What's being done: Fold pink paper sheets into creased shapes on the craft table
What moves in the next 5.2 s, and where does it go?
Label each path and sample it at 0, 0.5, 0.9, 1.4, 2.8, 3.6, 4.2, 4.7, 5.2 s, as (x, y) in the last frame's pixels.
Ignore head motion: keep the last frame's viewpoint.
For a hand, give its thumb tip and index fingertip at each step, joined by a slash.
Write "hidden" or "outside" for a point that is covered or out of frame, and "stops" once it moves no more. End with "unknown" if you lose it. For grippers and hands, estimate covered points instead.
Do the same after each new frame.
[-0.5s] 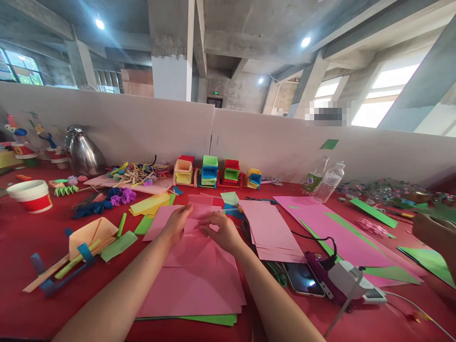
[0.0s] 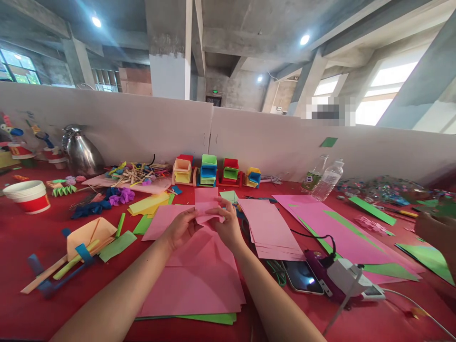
small folded pink paper: (207, 205) (205, 210) (206, 211) (208, 213) (211, 205) (197, 203) (201, 204) (205, 209) (200, 207)
left hand: (201, 211)/(204, 211) (200, 211)/(204, 211) (202, 213)/(204, 215) (202, 214)/(207, 216) (197, 214)/(210, 222) (197, 205)/(204, 212) (200, 206)/(209, 211) (200, 212)/(206, 216) (204, 212)/(205, 218)
right hand: (211, 220)/(205, 213) (208, 226)/(206, 218) (205, 230)/(201, 223) (210, 230)/(203, 225) (210, 218)/(218, 215) (203, 218)/(200, 216) (203, 224)/(199, 220) (202, 226)/(201, 215) (204, 219)/(206, 206)

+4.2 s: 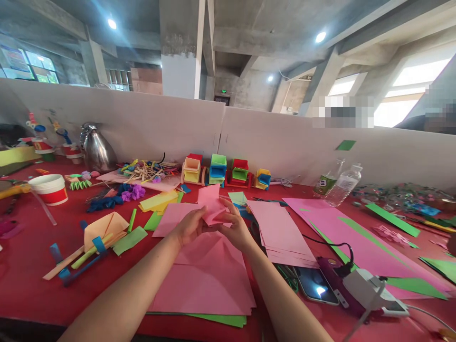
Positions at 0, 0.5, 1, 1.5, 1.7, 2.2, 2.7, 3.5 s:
small folded pink paper: (212, 204) (216, 210) (211, 208) (208, 204) (208, 203) (211, 207) (216, 208) (214, 217)
left hand: (211, 206)/(220, 211) (211, 212)/(217, 217) (215, 212)/(216, 218) (209, 206)/(210, 211) (208, 205)/(209, 208) (213, 212)/(211, 214) (205, 204)/(197, 189) (216, 216)/(214, 215)
right hand: (213, 224)/(210, 220) (213, 227)/(212, 215) (215, 220)/(216, 207) (216, 219)/(220, 200) (219, 215)/(222, 200) (220, 213)/(222, 213) (227, 212)/(227, 212) (226, 210)/(221, 210)

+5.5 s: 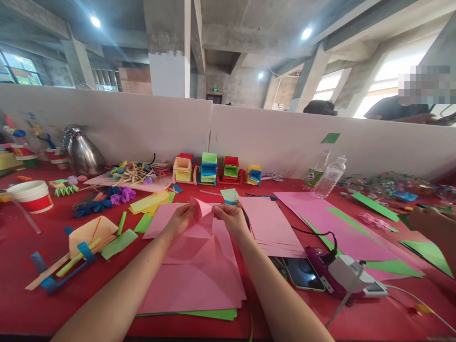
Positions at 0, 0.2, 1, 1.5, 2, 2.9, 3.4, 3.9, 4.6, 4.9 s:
right hand: (214, 207)/(213, 210) (216, 205)/(214, 210) (219, 203)/(218, 205) (212, 211)/(211, 202) (219, 204)/(216, 196) (214, 209)/(214, 206) (210, 211)/(207, 200) (215, 207)/(212, 197) (212, 209)/(211, 198) (210, 210)/(210, 200)

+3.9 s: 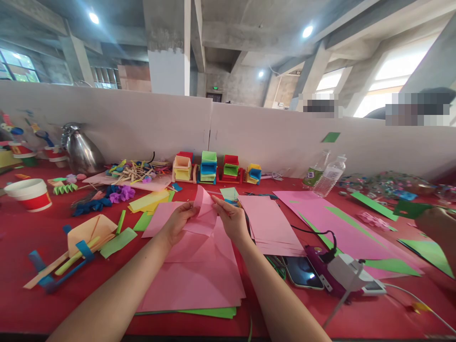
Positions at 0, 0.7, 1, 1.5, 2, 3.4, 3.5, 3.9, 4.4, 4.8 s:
small folded pink paper: (203, 211) (203, 210) (201, 209) (203, 210) (203, 214) (203, 221) stops
left hand: (201, 209)/(199, 209) (203, 208)/(202, 213) (200, 206)/(195, 196) (200, 207)/(199, 199) (200, 207)/(200, 197) (202, 207)/(199, 217) (202, 207)/(199, 217) (202, 210)/(200, 215) (203, 209)/(203, 212) (202, 209)/(204, 207)
right hand: (215, 205)/(211, 196) (212, 207)/(211, 197) (210, 209)/(209, 199) (212, 209)/(210, 198) (210, 209)/(209, 199) (208, 212)/(205, 208) (208, 212)/(204, 210) (210, 210)/(207, 212) (213, 208)/(212, 213) (215, 205)/(214, 212)

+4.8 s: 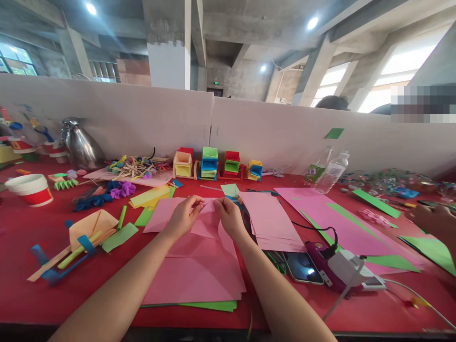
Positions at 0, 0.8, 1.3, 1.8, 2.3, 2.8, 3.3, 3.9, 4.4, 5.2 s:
small folded pink paper: (207, 218) (207, 213) (206, 215) (204, 216) (203, 216) (203, 215) (202, 215) (205, 210) (203, 198) (205, 204)
left hand: (203, 205)/(205, 203) (203, 205)/(199, 205) (204, 205)/(199, 204) (201, 204)/(194, 206) (199, 204)/(193, 206) (201, 205)/(195, 206) (200, 205)/(195, 205) (193, 195)/(199, 195) (212, 208)/(217, 206) (207, 207)/(213, 210)
right hand: (216, 201)/(216, 208) (210, 206)/(210, 200) (213, 204)/(208, 201) (212, 205)/(206, 200) (212, 206)/(214, 207) (214, 205)/(217, 208) (215, 202)/(216, 207) (215, 204)/(217, 206) (211, 202)/(212, 205) (212, 203)/(212, 200)

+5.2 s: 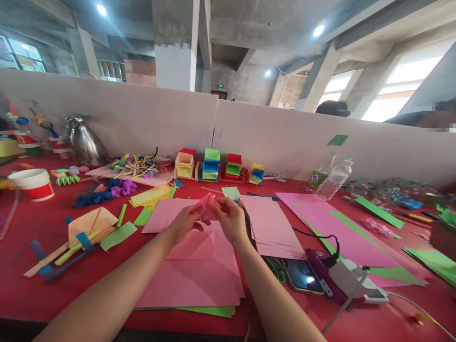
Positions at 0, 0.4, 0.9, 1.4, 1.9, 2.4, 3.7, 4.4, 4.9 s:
small folded pink paper: (206, 206) (203, 207) (203, 210) (203, 211) (202, 213) (192, 214) (197, 214) (210, 211) (213, 210)
left hand: (207, 209)/(213, 212) (207, 208)/(212, 207) (207, 209)/(210, 206) (209, 209)/(213, 204) (209, 209)/(212, 203) unknown
right hand: (213, 205)/(212, 202) (214, 203)/(214, 207) (211, 205)/(210, 206) (213, 203)/(214, 210) (211, 205)/(211, 206) (208, 209)/(207, 204) (210, 207)/(208, 208) (221, 200)/(220, 203) (223, 199)/(223, 201)

